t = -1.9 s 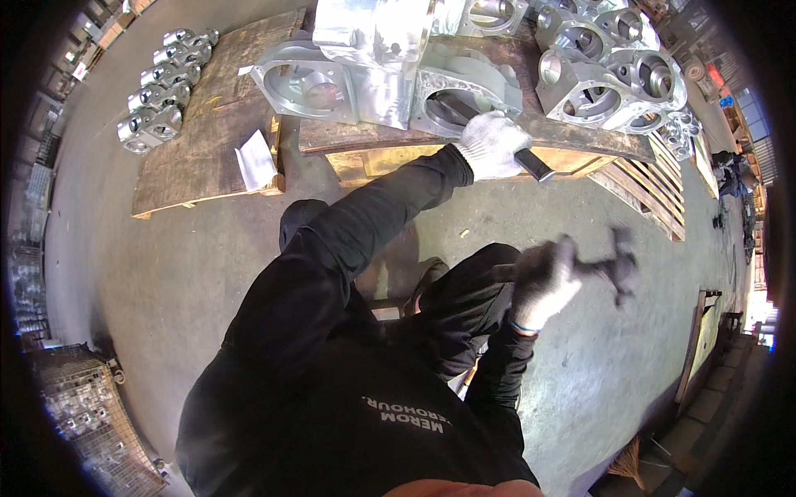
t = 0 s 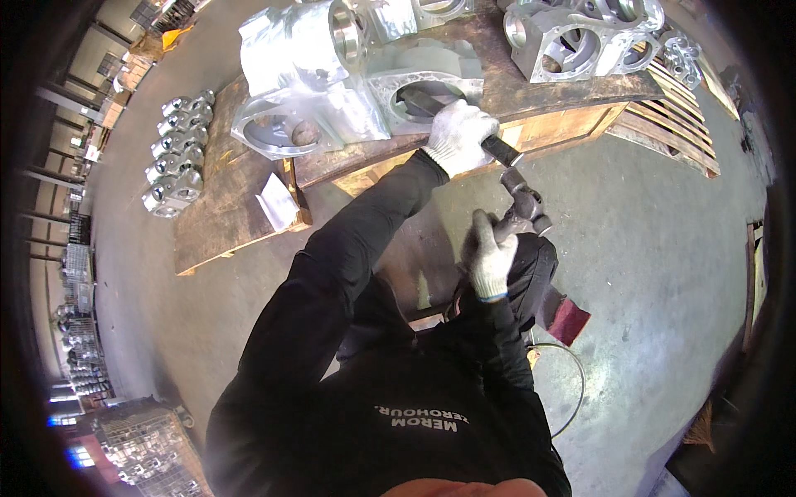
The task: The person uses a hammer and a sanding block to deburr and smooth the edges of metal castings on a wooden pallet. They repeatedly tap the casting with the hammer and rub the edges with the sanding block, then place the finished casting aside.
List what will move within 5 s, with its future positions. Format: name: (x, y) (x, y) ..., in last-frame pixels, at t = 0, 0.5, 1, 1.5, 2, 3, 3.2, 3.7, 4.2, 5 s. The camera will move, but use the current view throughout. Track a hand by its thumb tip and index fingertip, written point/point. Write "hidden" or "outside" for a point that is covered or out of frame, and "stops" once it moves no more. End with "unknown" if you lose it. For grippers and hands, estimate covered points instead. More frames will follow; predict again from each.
ball-peen hammer: (512, 221) (541, 221) (565, 229) (559, 243) (625, 263) (674, 266) (645, 316) (637, 264) (589, 204) (623, 249)
flat steel chisel: (466, 128) (465, 127) (464, 128) (465, 148) (467, 110) (467, 118) (472, 139) (468, 113) (459, 119) (461, 128)
left hand: (492, 144)/(490, 135) (492, 144)/(489, 135) (487, 140)/(485, 133) (495, 172)/(491, 159) (504, 124)/(489, 114) (498, 136)/(493, 124) (501, 152)/(498, 141) (498, 129)/(490, 120) (506, 142)/(483, 127) (489, 150)/(475, 136)
right hand: (497, 219)/(494, 223) (509, 209)/(508, 222) (534, 208)/(526, 227) (527, 223)/(525, 236) (596, 238)/(586, 265) (632, 225)/(613, 256) (644, 260)/(609, 281) (614, 220)/(600, 256) (547, 195)/(544, 220) (593, 228)/(573, 256)

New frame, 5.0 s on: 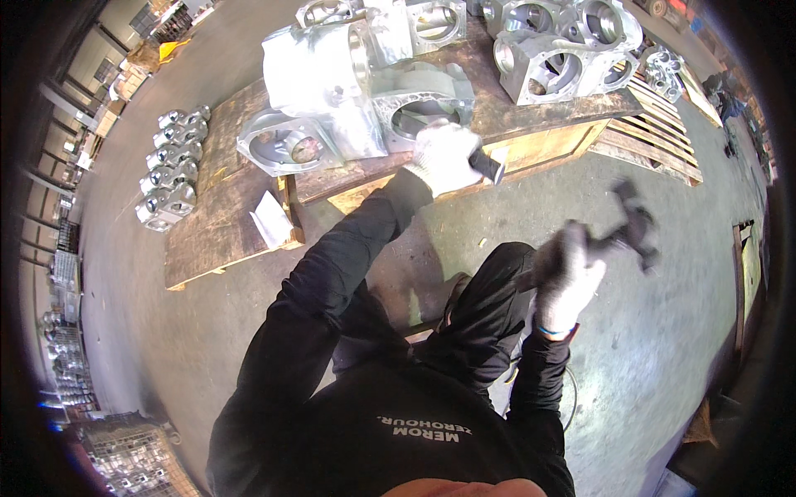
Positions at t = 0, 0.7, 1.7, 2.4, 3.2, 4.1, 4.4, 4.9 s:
ball-peen hammer: (604, 246) (621, 268) (551, 237) (501, 220) (505, 214) (496, 207) (512, 218) (470, 202)
flat steel chisel: (455, 148) (450, 139) (458, 158) (447, 142) (449, 141) (437, 136) (433, 136) (422, 134)
left hand: (480, 167)/(468, 155) (489, 157)/(464, 140) (486, 160)/(473, 157) (471, 155)/(466, 148) (467, 152)/(460, 144) (464, 151)/(451, 133) (454, 149)/(446, 135) (441, 147)/(436, 136)
right hand: (577, 230)/(560, 256) (578, 222)/(562, 248) (520, 227)/(514, 242) (478, 218)/(478, 237) (514, 221)/(502, 240) (471, 206)/(467, 222) (494, 202)/(488, 214) (449, 201)/(447, 214)

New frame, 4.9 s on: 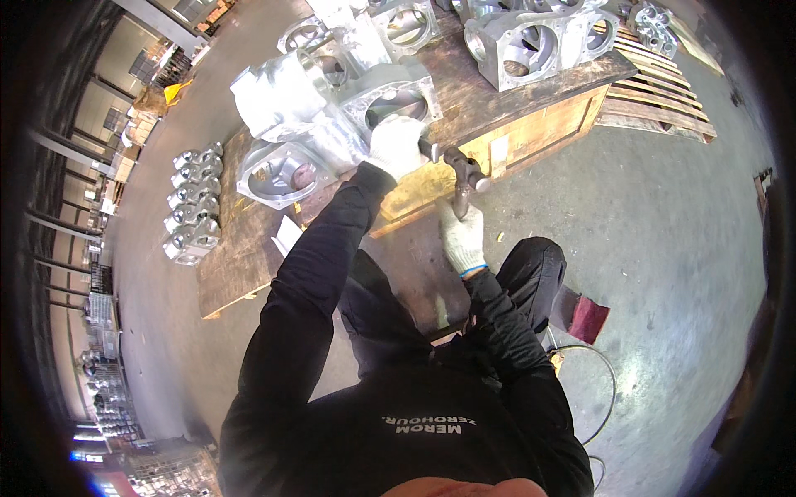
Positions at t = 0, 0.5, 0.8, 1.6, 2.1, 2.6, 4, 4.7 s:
ball-peen hammer: (461, 199) (436, 201) (453, 224) (573, 213) (599, 196) (511, 166) (503, 190) (482, 230)
flat steel chisel: (405, 140) (392, 143) (407, 162) (433, 120) (434, 123) (424, 122) (434, 174) (436, 204)
left hand: (427, 149)/(420, 139) (406, 146)/(409, 141) (422, 185)/(427, 175) (459, 124)/(449, 118) (456, 126)/(447, 123) (452, 125)/(436, 117) (448, 188)/(447, 184) (368, 179)/(358, 156)
right hand: (439, 202)/(441, 215) (418, 204)/(425, 215) (428, 229)/(428, 225) (541, 197)/(539, 221) (568, 169)/(560, 196) (484, 163)/(487, 183) (475, 194)/(480, 197) (457, 239)/(455, 234)

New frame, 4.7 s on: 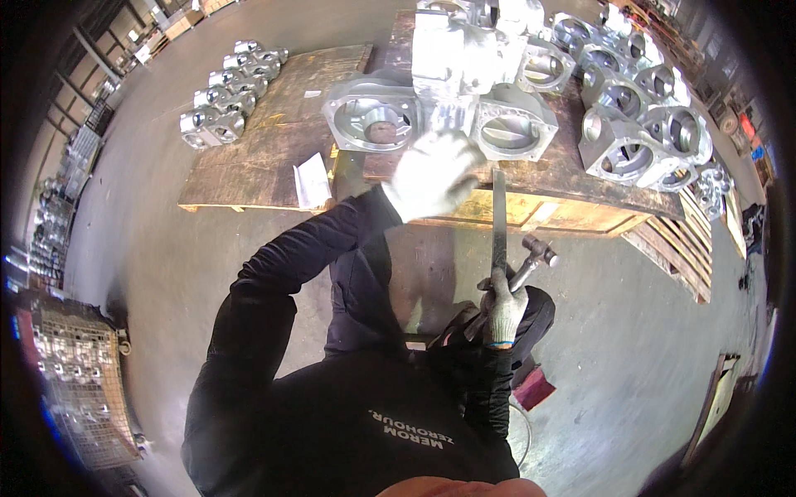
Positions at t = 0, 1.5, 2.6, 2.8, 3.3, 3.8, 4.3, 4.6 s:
ball-peen hammer: (521, 275) (560, 300) (464, 393) hidden hidden hidden hidden hidden
flat steel chisel: (499, 232) (529, 244) (464, 370) (459, 379) hidden hidden hidden hidden
long metal hand file: hidden hidden (489, 339) (489, 339) (529, 302) (610, 203) (481, 154) (477, 153)
large aluminium casting with three bores: (445, 99) (440, 102) (375, 83) (365, 81) (422, 99) (452, 102) stops
left hand: (471, 180)/(480, 157) (409, 6)/(395, 3) unknown
right hand: (498, 271)/(496, 265) (540, 290)/(533, 295) (460, 393)/(468, 396) (485, 371)/(493, 371) (489, 362)/(495, 362) (581, 236)/(602, 215) (478, 174)/(492, 148) (476, 159)/(498, 128)

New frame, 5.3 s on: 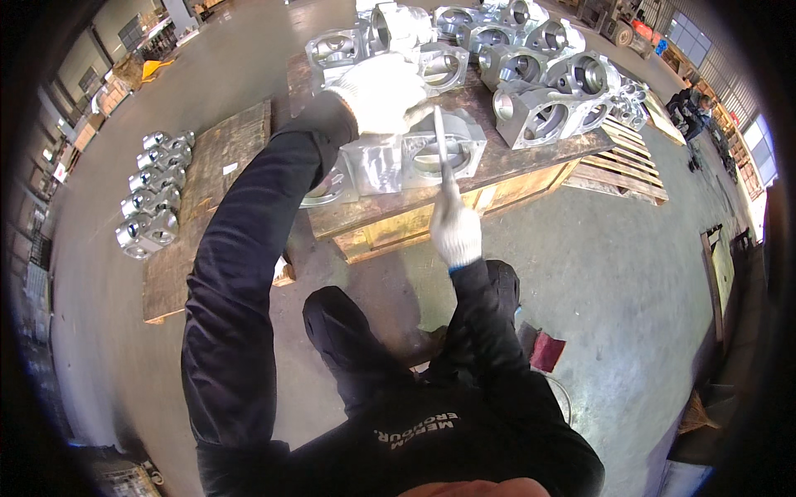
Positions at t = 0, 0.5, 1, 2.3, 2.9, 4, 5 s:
long metal hand file: (444, 162) (453, 132) (454, 162) (480, 167) (485, 142) (475, 123) (466, 117)
left hand: (422, 109)/(414, 97) (390, 59)/(375, 46) (363, 56)/(350, 48) (356, 58)/(341, 53) (352, 61)/(339, 54) (336, 63)/(333, 61) (335, 66)/(333, 64)
right hand: (440, 177)/(447, 148) (446, 178)/(460, 144) (451, 184)/(463, 154) (476, 191)/(486, 162) (504, 177)/(495, 160) (498, 155)/(486, 139) (488, 149)/(478, 136)

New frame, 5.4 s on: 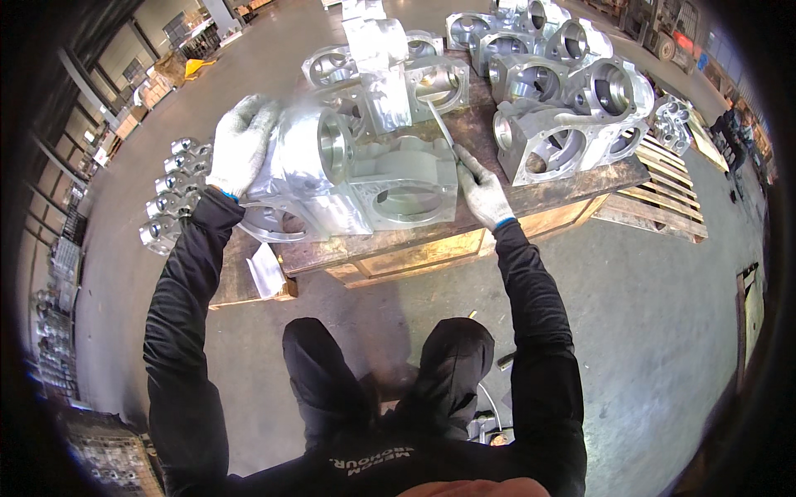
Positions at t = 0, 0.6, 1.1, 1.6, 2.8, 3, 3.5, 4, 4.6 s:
long metal hand file: (451, 143) (472, 153) (473, 161) (457, 162) (423, 176) (414, 191) (382, 186) (399, 193) (392, 199)
large aluminium casting with three bores: (331, 186) (325, 190) (303, 224) (301, 251) (288, 256) (285, 251) (288, 258) (289, 255) (281, 255)
left hand: (274, 112)/(278, 105) (282, 114)/(283, 105) (276, 213)/(278, 192) (310, 314)/(302, 292) (316, 317)/(312, 300) (314, 316)/(311, 301) (311, 312)/(309, 298) (313, 316)/(313, 301) (295, 270)/(292, 256)
right hand: (464, 175)/(461, 153) (482, 183)/(481, 164) (484, 176)/(480, 161) (467, 181)/(470, 166) (439, 217)/(440, 187) (432, 217)/(427, 190) (388, 208)/(390, 193) (401, 212)/(400, 187) (395, 209)/(399, 194)

